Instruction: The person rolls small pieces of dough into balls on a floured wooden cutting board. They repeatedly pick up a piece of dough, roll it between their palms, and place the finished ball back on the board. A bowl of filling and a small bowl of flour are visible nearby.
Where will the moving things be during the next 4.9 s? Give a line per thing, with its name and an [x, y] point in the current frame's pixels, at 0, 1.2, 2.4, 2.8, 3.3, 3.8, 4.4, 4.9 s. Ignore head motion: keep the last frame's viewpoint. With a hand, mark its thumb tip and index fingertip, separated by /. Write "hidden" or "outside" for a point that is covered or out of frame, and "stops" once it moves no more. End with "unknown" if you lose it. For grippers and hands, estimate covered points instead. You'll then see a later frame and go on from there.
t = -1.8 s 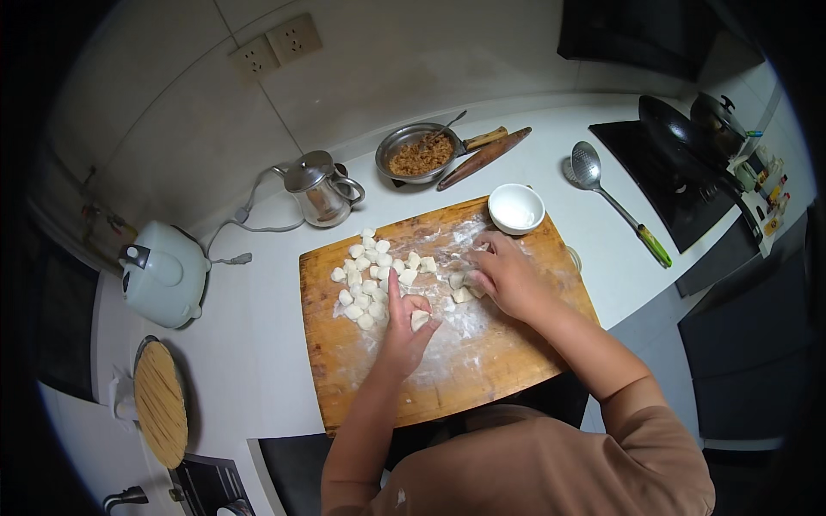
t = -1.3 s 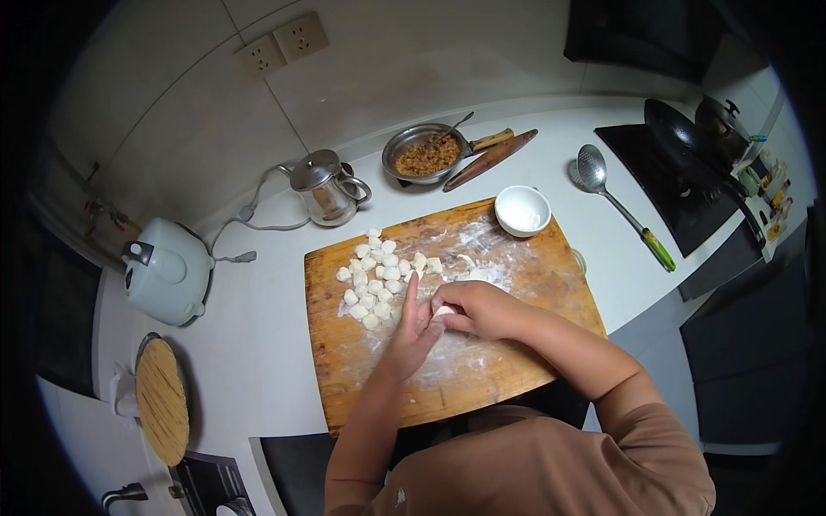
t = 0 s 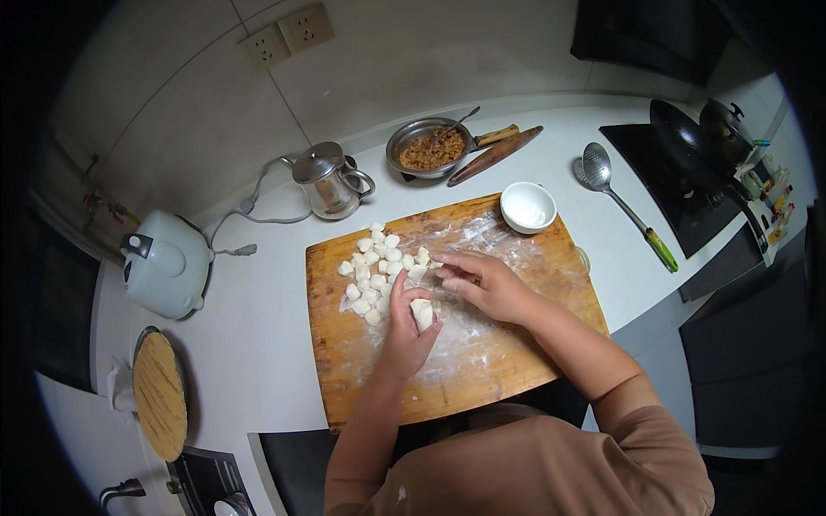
left hand: [437, 323]/[399, 270] [432, 323]/[431, 313] [432, 323]/[423, 281] [429, 322]/[430, 315] [402, 301]/[397, 273] [436, 326]/[383, 270] [418, 316]/[423, 300] [430, 322]/[385, 270]
right hand: [449, 284]/[435, 263] [435, 305]/[439, 293] [424, 321]/[425, 307] [425, 309]/[432, 297] [444, 305]/[426, 287] [429, 332]/[422, 313] [437, 301]/[437, 288] [426, 311]/[418, 292]

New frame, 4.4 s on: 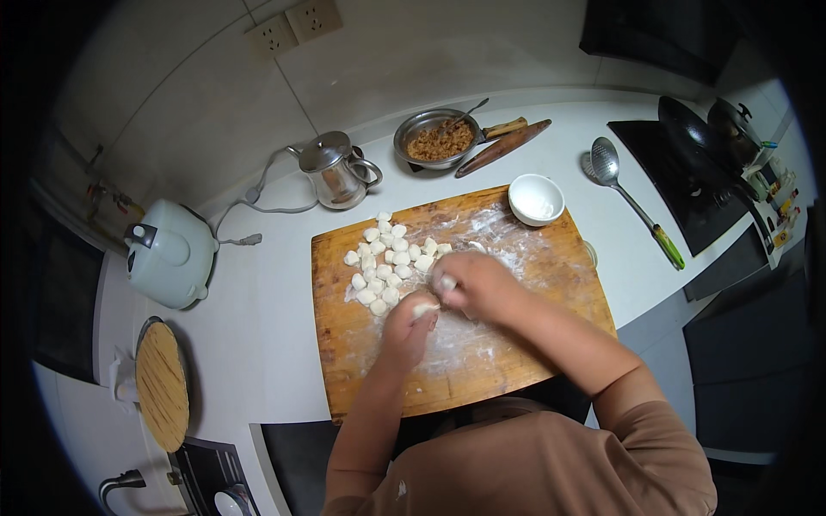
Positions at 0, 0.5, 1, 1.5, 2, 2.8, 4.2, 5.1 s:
strip of white dough: [423, 310] [424, 303] [429, 300] [425, 301] [407, 293] [430, 297] [432, 304] hidden
left hand: [425, 307]/[430, 291] [437, 312]/[392, 260] [437, 310]/[424, 273] [430, 306]/[432, 294] [391, 286]/[410, 266] [428, 311]/[426, 277] [430, 313]/[431, 306] [393, 289]/[388, 262]
right hand: [444, 291]/[444, 278] [433, 301]/[425, 282] [427, 310]/[427, 295] [425, 309]/[429, 294] [449, 308]/[445, 291] [429, 313]/[432, 291] [438, 307]/[439, 289] [489, 302]/[480, 287]

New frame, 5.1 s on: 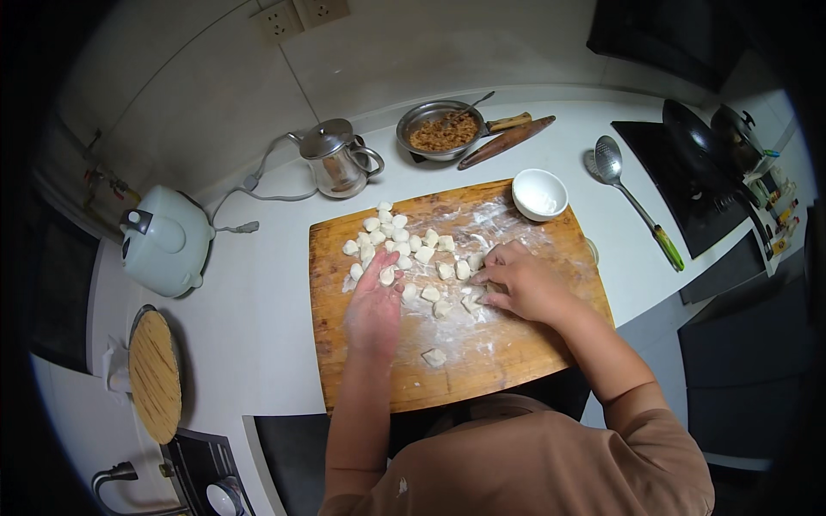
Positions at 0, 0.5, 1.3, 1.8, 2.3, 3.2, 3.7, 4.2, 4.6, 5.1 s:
batch of small white dough pieces: [390, 248] [390, 248] [413, 258] [430, 260] [435, 268] [424, 258] [422, 260] [413, 269] [401, 277] [400, 269]
left hand: [393, 279]/[388, 252] [363, 324]/[368, 310] [453, 359]/[444, 313] [450, 338]/[443, 300] [454, 269]/[434, 239] [447, 350]/[422, 302] [428, 331]/[406, 292] [373, 336]/[348, 300] [397, 359]/[387, 326] [432, 368]/[435, 332]
right hand: [490, 296]/[481, 280] [542, 200]/[538, 188] [485, 310]/[470, 267] [454, 276]/[443, 241] [456, 241]/[455, 210] [485, 320]/[468, 285] [480, 278]/[465, 245] [452, 263]/[445, 227] [444, 317]/[427, 280] [482, 291]/[463, 264]

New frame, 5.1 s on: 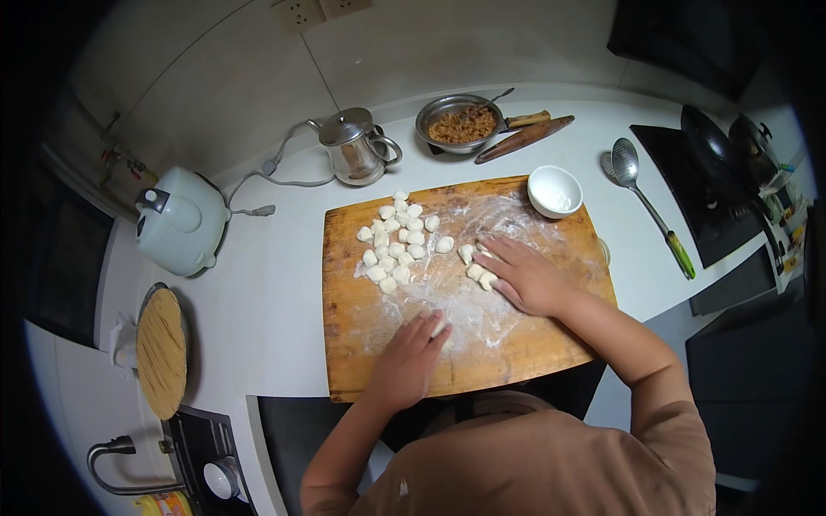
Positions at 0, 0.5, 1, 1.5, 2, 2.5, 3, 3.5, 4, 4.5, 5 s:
batch of small white dough pieces: [410, 252] [408, 250] [414, 265] [423, 284] [430, 294] [439, 272] [446, 262] [443, 250] [471, 260] [453, 290] [454, 281]
left hand: [438, 358]/[443, 322] [394, 315]/[371, 273] [394, 223]/[403, 212] [396, 299]/[374, 260] [419, 295]/[415, 257] [423, 307]/[402, 261] [427, 346]/[411, 295] [422, 280]/[394, 241] [436, 265]/[422, 229] [431, 301]/[399, 253] [431, 298]/[427, 253]
right hand: [492, 284]/[475, 256] [471, 267]/[460, 232] [432, 249]/[419, 221] [430, 281]/[412, 251] [440, 315]/[421, 268] [463, 336]/[443, 293] [481, 281]/[477, 238] [457, 261]/[455, 218] [475, 227]/[488, 190] [488, 316]/[470, 275] [463, 272]/[454, 232]

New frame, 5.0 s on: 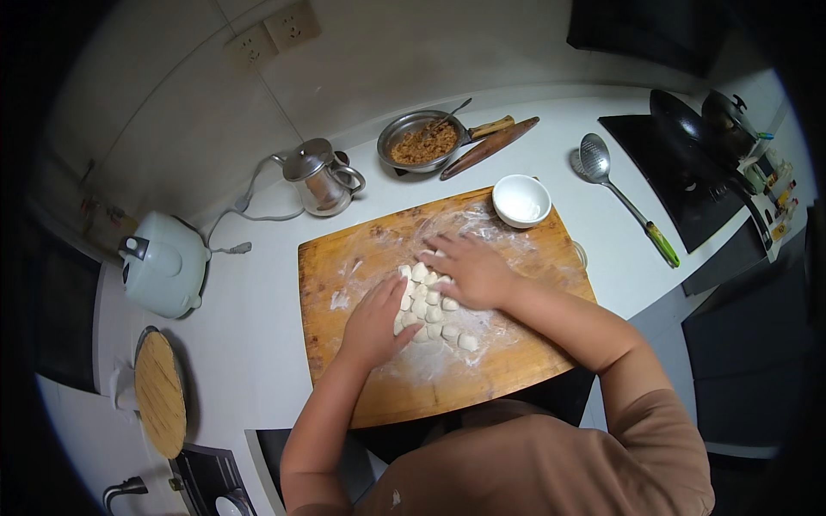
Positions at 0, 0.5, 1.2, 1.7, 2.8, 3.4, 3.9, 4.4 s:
batch of small white dough pieces: [429, 303] [419, 300] [419, 287] [419, 270] [420, 287] [411, 280] [402, 287] [425, 306]
left hand: [408, 323]/[399, 279] [414, 333]/[393, 289] [432, 359]/[410, 304] [396, 295]/[377, 260] [403, 328]/[382, 286] [417, 318]/[401, 276] [391, 308]/[367, 272] [413, 327]/[409, 286]
right hand: [437, 294]/[424, 254] [423, 345]/[401, 303] [427, 331]/[404, 304] [457, 341]/[436, 303] [426, 273]/[415, 241] [422, 296]/[412, 250] [407, 301]/[391, 264] [439, 310]/[422, 271]

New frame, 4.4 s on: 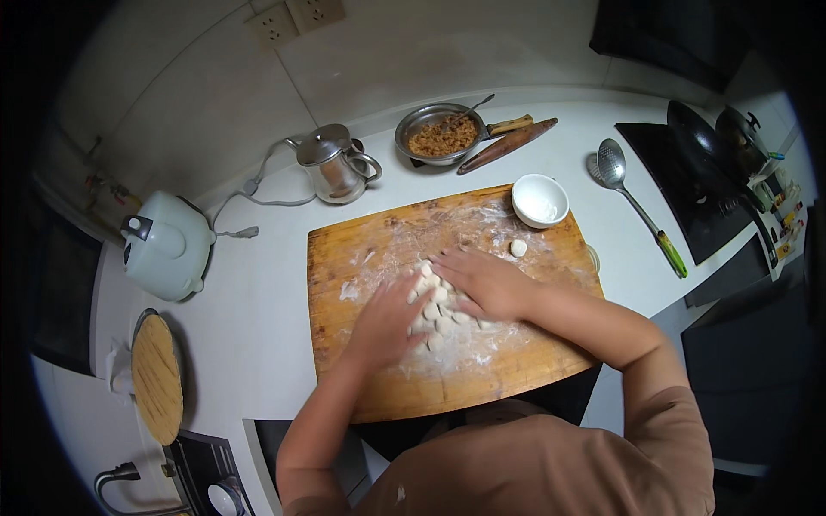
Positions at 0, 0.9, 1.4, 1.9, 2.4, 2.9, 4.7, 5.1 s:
batch of small white dough pieces: [436, 299] [433, 291] [428, 291] [416, 284] [401, 289] [418, 283] [430, 290] [448, 268]
left hand: [422, 320]/[421, 278] [360, 322]/[348, 291] [434, 365]/[425, 313] [369, 343]/[334, 300] [369, 252]/[383, 236] [361, 328]/[362, 288] [379, 322]/[375, 306] [384, 296]/[411, 271]
right hand: [451, 305]/[436, 263] [502, 286]/[503, 238] [478, 311]/[464, 269] [473, 300]/[464, 255] [424, 304]/[413, 259] [424, 359]/[399, 319] [525, 306]/[517, 272] [413, 308]/[399, 262]

